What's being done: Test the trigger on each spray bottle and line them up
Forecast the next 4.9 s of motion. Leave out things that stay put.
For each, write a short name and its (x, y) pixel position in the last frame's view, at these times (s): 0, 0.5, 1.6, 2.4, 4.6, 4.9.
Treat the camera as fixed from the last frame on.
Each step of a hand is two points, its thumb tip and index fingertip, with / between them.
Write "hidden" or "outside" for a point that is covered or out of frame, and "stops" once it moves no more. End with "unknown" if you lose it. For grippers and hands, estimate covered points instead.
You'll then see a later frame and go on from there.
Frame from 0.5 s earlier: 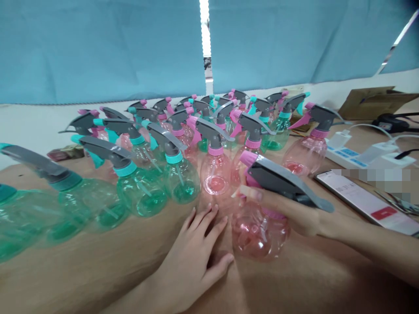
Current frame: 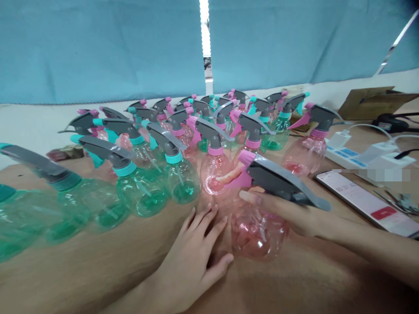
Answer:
pink spray bottle with grey head: (262, 216) (262, 216) (262, 216) (261, 216) hidden (275, 230)
right hand: (240, 196)/(270, 204) (247, 199)/(262, 205) (245, 199)/(254, 210) (241, 197)/(255, 210) unknown

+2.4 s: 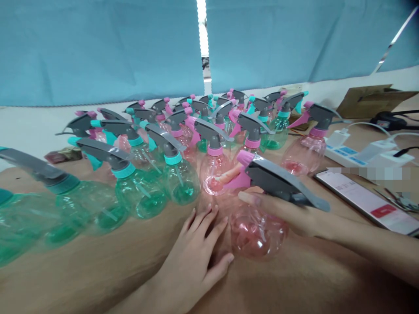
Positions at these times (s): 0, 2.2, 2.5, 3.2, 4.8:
pink spray bottle with grey head: (261, 216) hidden (281, 236) (319, 177) (283, 143)
left hand: (229, 255)/(228, 220) (229, 251)/(227, 220) (229, 249)/(228, 222) (273, 247)/(269, 218) (297, 239)/(299, 220)

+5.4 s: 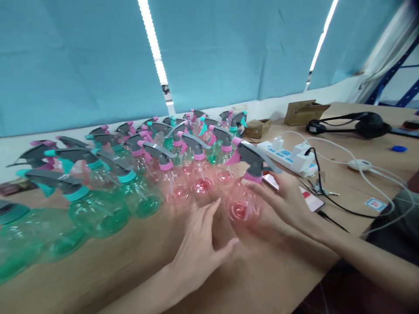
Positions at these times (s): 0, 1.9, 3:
pink spray bottle with grey head: (247, 190) hidden (177, 210)
left hand: (230, 237)/(222, 202) (183, 259)/(185, 228) (181, 257)/(185, 228)

